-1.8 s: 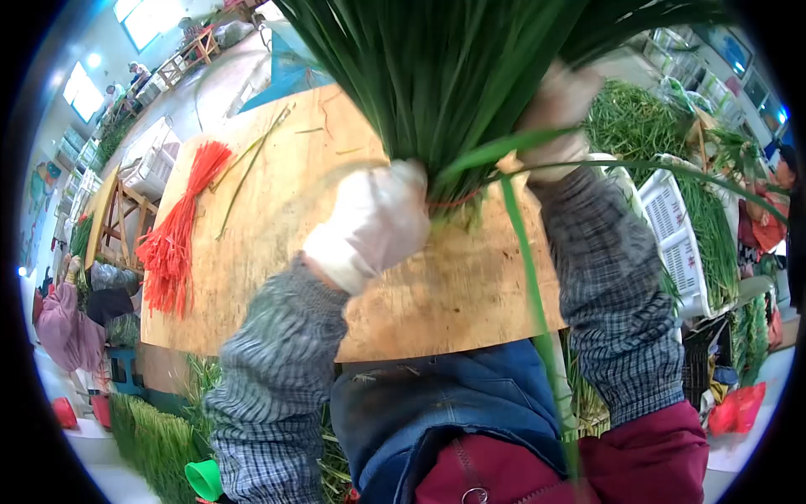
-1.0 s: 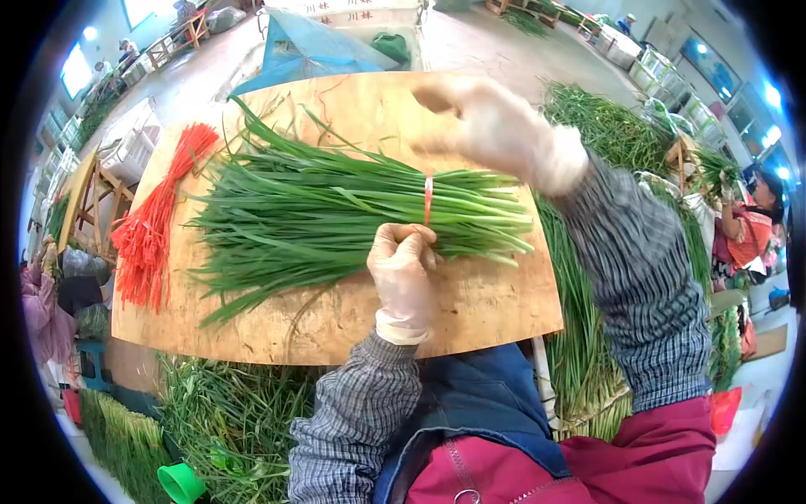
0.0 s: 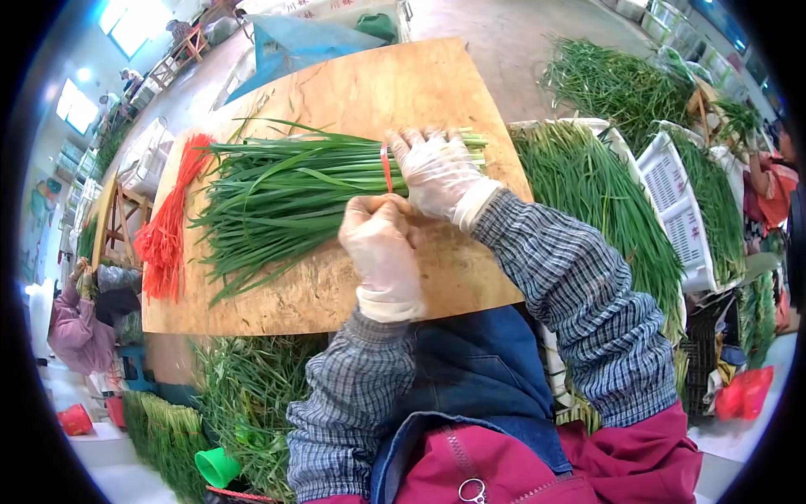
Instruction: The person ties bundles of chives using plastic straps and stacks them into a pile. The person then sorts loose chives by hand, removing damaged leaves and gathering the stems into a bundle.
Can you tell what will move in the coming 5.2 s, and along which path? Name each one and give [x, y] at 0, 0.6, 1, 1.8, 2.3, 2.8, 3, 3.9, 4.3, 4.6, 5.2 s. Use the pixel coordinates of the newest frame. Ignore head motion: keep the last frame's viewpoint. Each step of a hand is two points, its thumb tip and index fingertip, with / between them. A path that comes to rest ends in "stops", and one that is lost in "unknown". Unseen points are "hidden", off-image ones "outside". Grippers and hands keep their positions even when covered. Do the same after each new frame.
tied chive bundle: [338, 186] [335, 195] [318, 202] [304, 184] [301, 186] [317, 189] [321, 189] [323, 218] [322, 227] [337, 223] [350, 212]
red plastic strap: [387, 170] [384, 187] [381, 192] [376, 169] [374, 174] [374, 182] [377, 182] [375, 236] [374, 253] [372, 230] [399, 283]
left hand: [394, 200]/[396, 201] [372, 221]/[369, 225] [379, 231]/[375, 227] [388, 199]/[397, 210] [374, 202]/[384, 214] [376, 213]/[386, 225] [381, 215]/[390, 229] [364, 248]/[368, 263] [371, 266]/[369, 283] [364, 177]/[365, 197] [403, 242]/[402, 181]
right hand: [399, 197]/[397, 133] [382, 207]/[402, 151] [386, 210]/[393, 155] [407, 188]/[402, 138] [400, 211]/[395, 138] [398, 194]/[392, 134] [398, 190]/[396, 144] [372, 228]/[375, 160] [376, 217]/[383, 179] [378, 214]/[380, 176] [512, 143]/[512, 132]

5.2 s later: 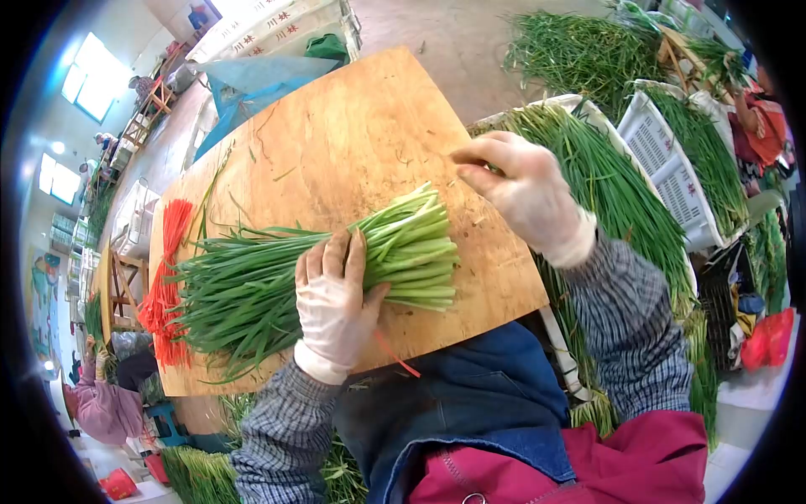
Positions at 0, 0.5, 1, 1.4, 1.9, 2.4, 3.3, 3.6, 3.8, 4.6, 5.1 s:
tied chive bundle: [315, 275] [306, 280] [300, 286] [294, 285] [297, 269] [303, 264] [302, 269] [281, 292] [231, 355] [303, 273] [378, 261]
red plastic strap: [378, 334] [332, 248] [329, 252] [325, 247] [343, 295] [343, 295] [343, 295] [336, 267] [339, 263] [347, 250] [297, 191]
single chive stalk: hidden hidden hidden hidden [388, 192] [381, 179] [518, 124] [394, 19] hidden hidden hidden
left hand: [376, 289]/[358, 234] [385, 298]/[359, 249] [384, 300]/[356, 253] [381, 293]/[354, 251] [385, 203]/[379, 199] [376, 203]/[372, 200] [368, 189]/[355, 173] [411, 289]/[410, 253] [440, 354]/[423, 313] [346, 286]/[317, 222] [368, 306]/[365, 167]
right hand: [461, 172]/[461, 156] [402, 215]/[407, 209] [434, 33]/[425, 45] [373, 170]/[376, 160] [402, 182]/[406, 177] [402, 199]/[398, 193] [629, 64]/[631, 70] outside [198, 472]/[197, 460] [492, 252]/[471, 245] [459, 320]/[422, 222]

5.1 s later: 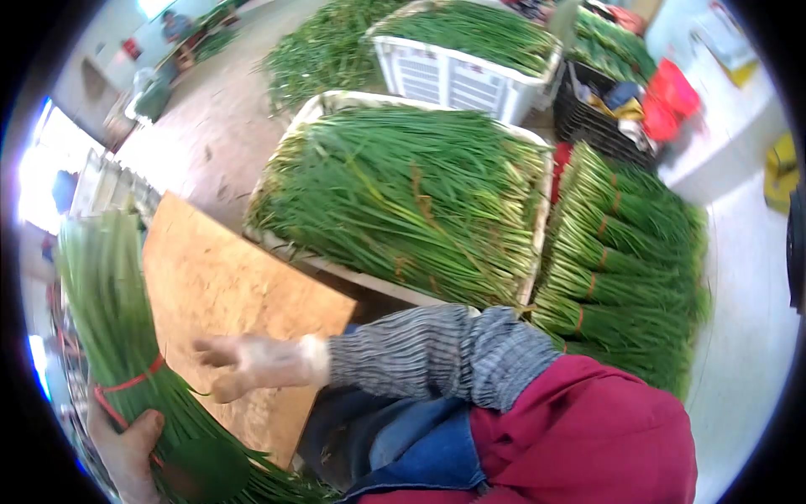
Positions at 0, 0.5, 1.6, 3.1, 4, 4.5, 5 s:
tied chive bundle: [145, 397] [373, 275] [646, 286] [580, 383] [575, 395] [567, 411] [561, 418]
red plastic strap: [132, 379] [327, 207] [625, 281] hidden hidden hidden hidden
left hand: [144, 418]/[118, 362] [354, 265]/[319, 211] [333, 279]/[326, 284] [335, 273]/[336, 274] stops
right hand: [215, 395]/[198, 342] [358, 236]/[327, 209] [623, 305]/[639, 269] [561, 403]/[565, 385] [556, 426]/[559, 402] [545, 432]/[543, 418] [533, 432]/[532, 425]

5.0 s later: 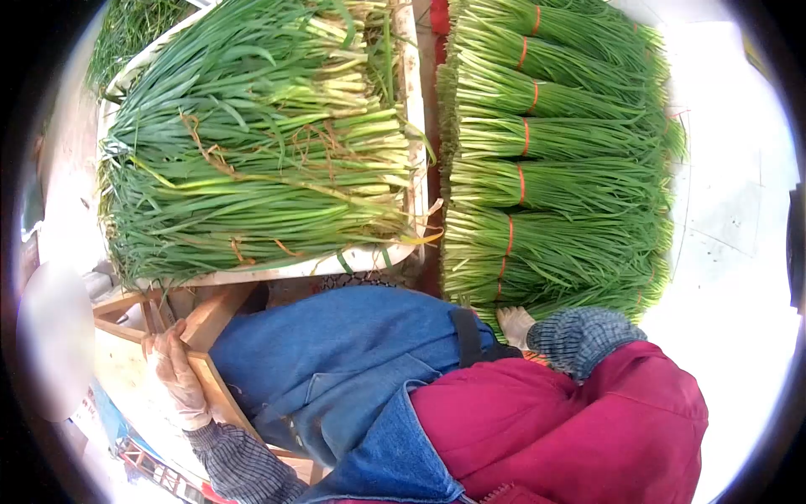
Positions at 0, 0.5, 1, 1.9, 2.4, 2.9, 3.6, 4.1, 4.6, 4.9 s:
tied chive bundle: [529, 321] [528, 326] [525, 354] stops
tied chive bundle: [545, 247] [545, 247] [545, 247] [545, 247] [543, 244] [527, 252] [536, 262] [537, 273] stops
left hand: [171, 336]/[182, 326] [171, 338]/[179, 326] [172, 342]/[176, 327] [263, 372]/[181, 313] outside outside [167, 500]/[153, 484] [165, 498]/[157, 483] outside/[170, 490] [175, 497]/[164, 478]
right hand: [505, 324]/[502, 314] [505, 330]/[496, 303] [455, 259]/[454, 251] [132, 340]/[129, 298] [499, 233]/[513, 212] [498, 267]/[502, 218] [500, 294]/[508, 244] [506, 300]/[506, 261] [503, 301]/[506, 265] [498, 309]/[494, 262]

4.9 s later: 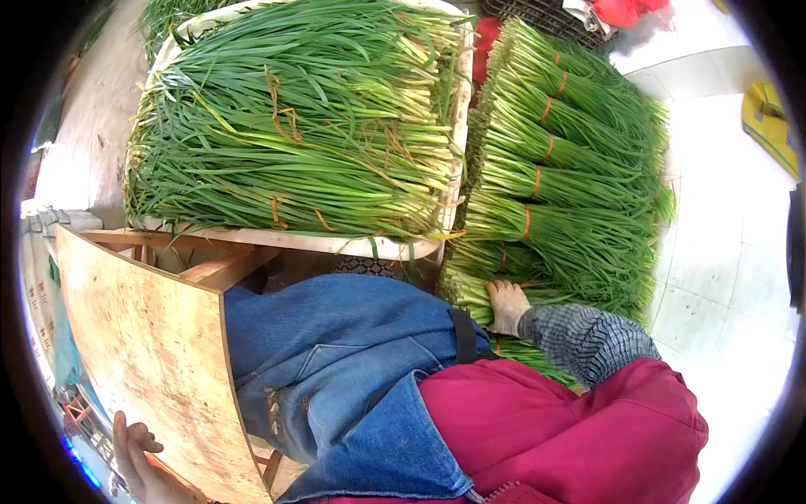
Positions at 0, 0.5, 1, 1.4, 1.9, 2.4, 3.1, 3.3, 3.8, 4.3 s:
tied chive bundle: [526, 302] [534, 319] [532, 315] [529, 302] [551, 276] [541, 280] hidden hidden hidden hidden
bunch of red plastic straps: [181, 471] [181, 471] [181, 471] [181, 471] [181, 471] [181, 471] [181, 471] [181, 471] [181, 471] outside
left hand: [129, 438]/[122, 412] [138, 420]/[128, 393] [145, 409]/[139, 383] [141, 406]/[136, 383] [142, 414]/[136, 391] [147, 417]/[142, 393] [217, 489]/[209, 482] outside/[233, 503] outside outside
right hand: [491, 329]/[493, 286] [502, 338]/[503, 308] [494, 320]/[492, 306] [488, 308]/[492, 289] [510, 330]/[519, 315] [497, 269]/[513, 259] [492, 223]/[499, 217] [428, 258]/[444, 239] [182, 443]/[189, 439] [197, 496]/[203, 493]

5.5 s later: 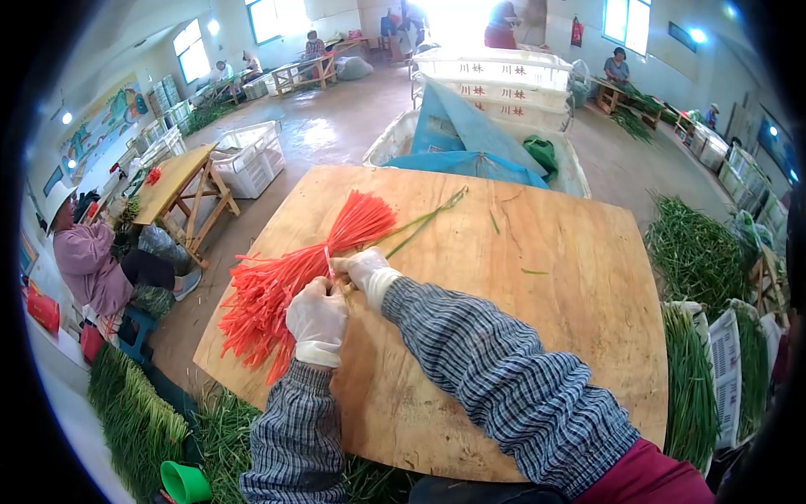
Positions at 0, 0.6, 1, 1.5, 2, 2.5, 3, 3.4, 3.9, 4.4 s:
red plastic strap: [332, 271] [334, 281] [469, 336] [634, 330] [601, 319] [610, 316] stops
left hand: [336, 283]/[330, 291] [315, 267]/[307, 250] [315, 264]/[305, 257] [436, 357]/[444, 336] [462, 418]/[472, 402] [588, 454]/[600, 440] [642, 494]/[641, 489] [641, 477]/[636, 476] [658, 471]/[671, 461] [651, 474]/[664, 466]
right hand: [327, 258]/[336, 271] [332, 275]/[332, 278] [481, 341]/[473, 348] [637, 335]/[632, 338] [594, 315]/[590, 314] [677, 380]/[667, 380] [669, 496]/[674, 493] [634, 499]/[667, 488] [634, 490]/[667, 477] [657, 490]/[671, 488]

